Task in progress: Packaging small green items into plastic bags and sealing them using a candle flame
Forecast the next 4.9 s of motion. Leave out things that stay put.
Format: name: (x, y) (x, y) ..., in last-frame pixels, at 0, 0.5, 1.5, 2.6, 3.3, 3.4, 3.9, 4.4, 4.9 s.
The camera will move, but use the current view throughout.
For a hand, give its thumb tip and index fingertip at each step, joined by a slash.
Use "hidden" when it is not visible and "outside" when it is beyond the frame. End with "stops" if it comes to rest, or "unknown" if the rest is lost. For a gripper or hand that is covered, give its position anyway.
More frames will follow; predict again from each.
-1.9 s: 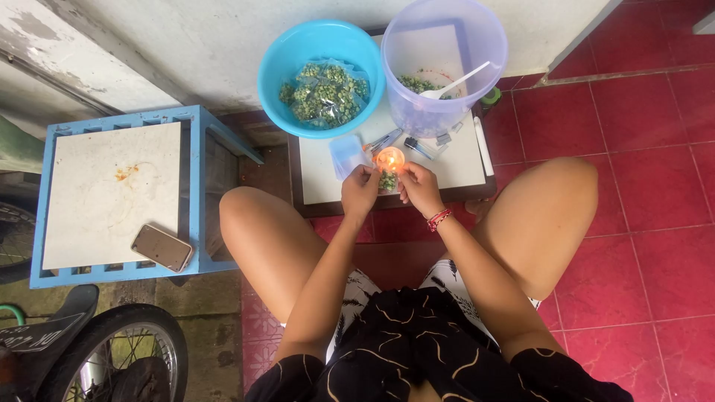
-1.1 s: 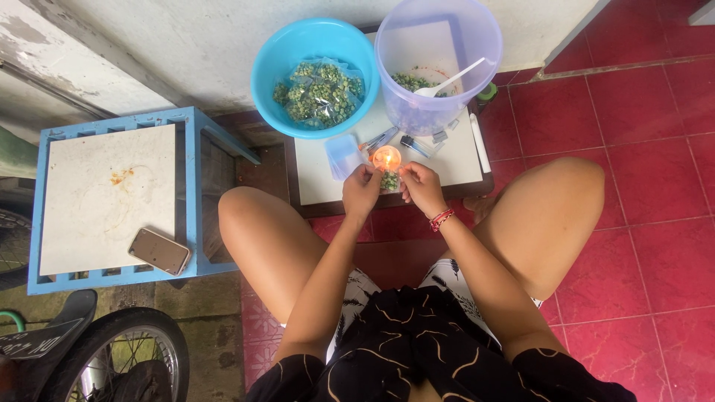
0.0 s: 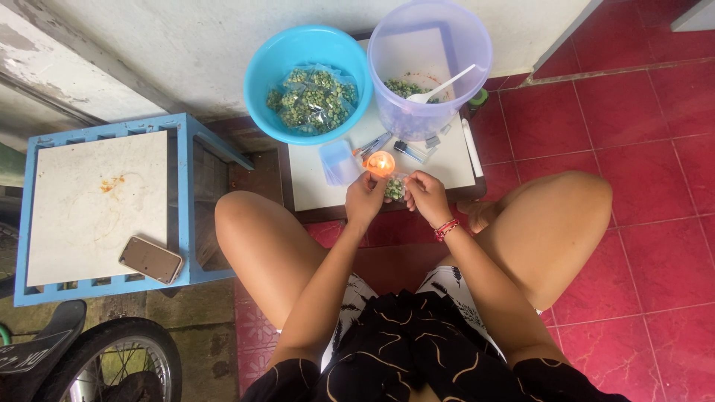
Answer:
small clear plastic bag of green peas: (394, 188) (387, 186) (397, 185) (401, 194) (395, 202) (393, 203) (383, 199) stops
left hand: (388, 178)/(386, 187) (379, 176)/(377, 183) (389, 176)/(385, 184) (399, 192)/(394, 188) (399, 203)/(392, 195) (398, 201)/(391, 194) (387, 197)/(380, 193) (386, 197)/(382, 197) (384, 192)/(383, 191)
right hand: (406, 179)/(404, 189) (398, 175)/(396, 186) (407, 174)/(404, 184) (398, 182)/(398, 179) (394, 192)/(396, 188) (395, 191)/(397, 189) (394, 190)/(395, 187) (392, 195)/(390, 192) (398, 193)/(397, 192)

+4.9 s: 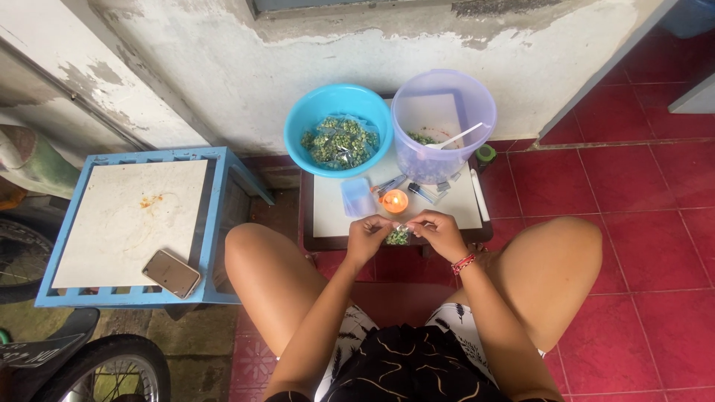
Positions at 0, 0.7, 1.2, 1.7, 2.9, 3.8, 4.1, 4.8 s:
small clear plastic bag of green peas: (398, 234) (360, 194) (314, 124) hidden hidden hidden hidden hidden
left hand: (397, 224)/(395, 223) (361, 194)/(359, 191) (317, 126)/(308, 133) (354, 158)/(347, 163) (370, 210)/(363, 201) (365, 198)/(360, 200) (362, 198)/(358, 201) (363, 208)/(359, 212)
right hand: (409, 225)/(408, 224) (407, 232)/(408, 238) (389, 274)/(396, 276) (391, 282)/(394, 278) (395, 276)/(396, 269) (394, 278)/(397, 269) (395, 279)/(398, 269) (374, 247)/(370, 236)

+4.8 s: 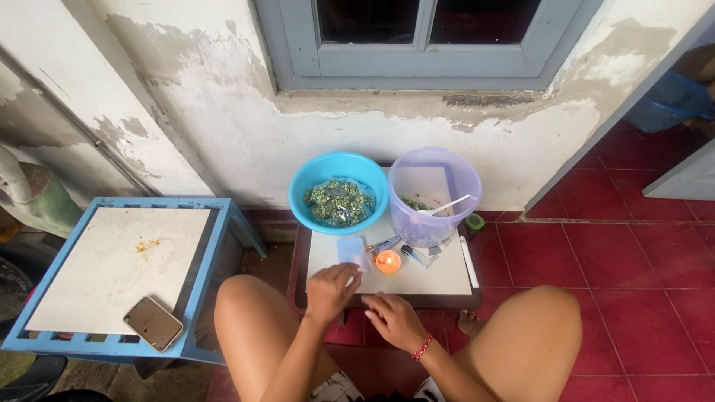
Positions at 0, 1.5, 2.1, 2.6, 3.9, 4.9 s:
small clear plastic bag: (360, 268) (375, 293) (383, 306) (377, 307) (382, 285) (383, 282)
left hand: (359, 271)/(355, 275) (381, 297)/(370, 304) (396, 315)/(387, 290) (381, 302)/(377, 291) (371, 291)/(369, 291) (360, 288)/(359, 291)
right hand: (368, 311)/(364, 300) (382, 299)/(371, 284) (377, 305)/(375, 297) (372, 308)/(374, 300) (397, 293)/(393, 279) (406, 286)/(400, 275)

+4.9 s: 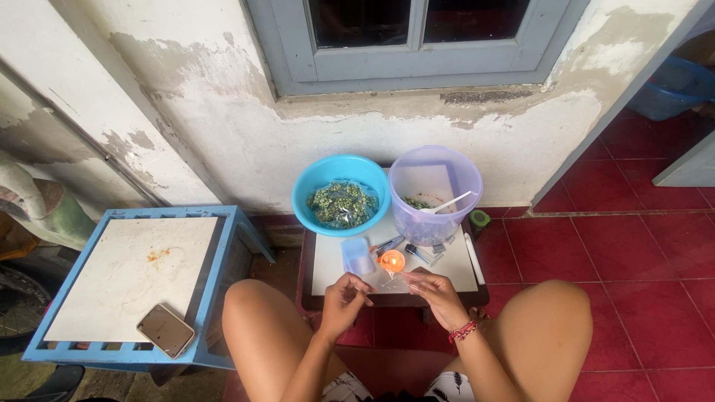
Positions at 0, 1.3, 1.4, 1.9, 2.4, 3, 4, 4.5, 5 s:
small clear plastic bag: (389, 283) (388, 303) (388, 304) (389, 301) (388, 299) (394, 299) (366, 217) stops
white plastic spoon: (444, 205) (444, 205) (444, 205) (444, 205) (444, 205) (444, 205) (432, 215) (434, 210) (428, 216)
left hand: (365, 289)/(364, 291) (378, 303)/(380, 291) (378, 303)/(380, 292) (378, 302)/(378, 290) (381, 300)/(377, 289) (387, 295)/(382, 285) (374, 219)/(369, 209) (378, 222)/(373, 212) (380, 221)/(375, 211)
right hand: (412, 285)/(405, 275) (386, 311)/(385, 295) (386, 310)/(384, 295) (388, 308)/(385, 293) (389, 305)/(382, 293) (394, 305)/(391, 288) (446, 211)/(443, 210) (444, 204)/(446, 206) (436, 211)/(434, 215)

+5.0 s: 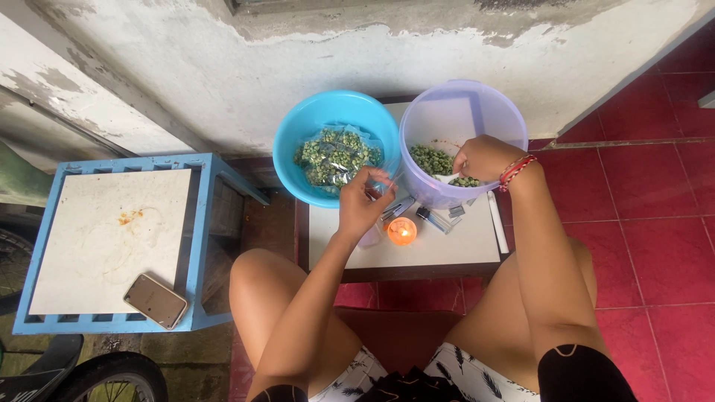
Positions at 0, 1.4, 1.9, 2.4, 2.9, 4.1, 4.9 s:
small clear plastic bag: (381, 189) (386, 189) (387, 189) (390, 189) (390, 189) (392, 191) (395, 193)
white plastic spoon: (451, 176) (486, 148) (487, 141) (484, 144) (488, 145) (459, 148) (434, 164)
left hand: (394, 192)/(386, 179) (402, 188)/(394, 178) (405, 188)/(396, 177) (409, 191)/(397, 177) (408, 192)/(399, 179) (411, 194)/(402, 180) (411, 200)/(402, 182)
right hand: (464, 174)/(460, 178) (505, 146)/(498, 144) (503, 141)/(500, 138) (501, 144)/(498, 141) (505, 144)/(503, 145) (477, 146)/(473, 145) (458, 159)/(459, 166)

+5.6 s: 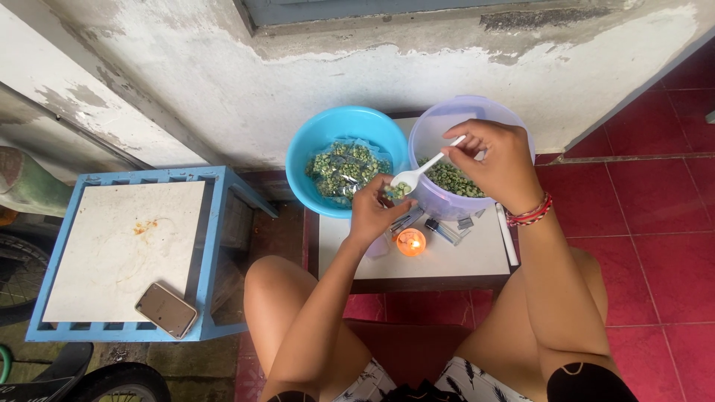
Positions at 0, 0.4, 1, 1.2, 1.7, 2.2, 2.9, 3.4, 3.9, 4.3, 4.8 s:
white plastic spoon: (425, 168) (416, 169) (417, 168) (416, 166) (412, 169) (412, 173) (496, 129) (465, 181) (470, 184) (474, 175) (490, 154)
left hand: (411, 204)/(399, 187) (407, 192)/(402, 183) (406, 193)/(404, 181) (406, 192)/(404, 180) (409, 193)/(404, 180) (408, 195)/(406, 184) (405, 190)/(408, 177) (402, 196)/(403, 182) (401, 202)/(401, 191) stops
right hand: (451, 151)/(446, 137) (427, 153)/(425, 149) (434, 154)/(427, 157) (432, 152)/(425, 155) (425, 155)/(419, 162) (427, 155)/(422, 165) (519, 111)/(512, 102) (469, 171)/(467, 177) (476, 177)/(471, 184) (500, 160)/(489, 158) (529, 139)/(523, 134)

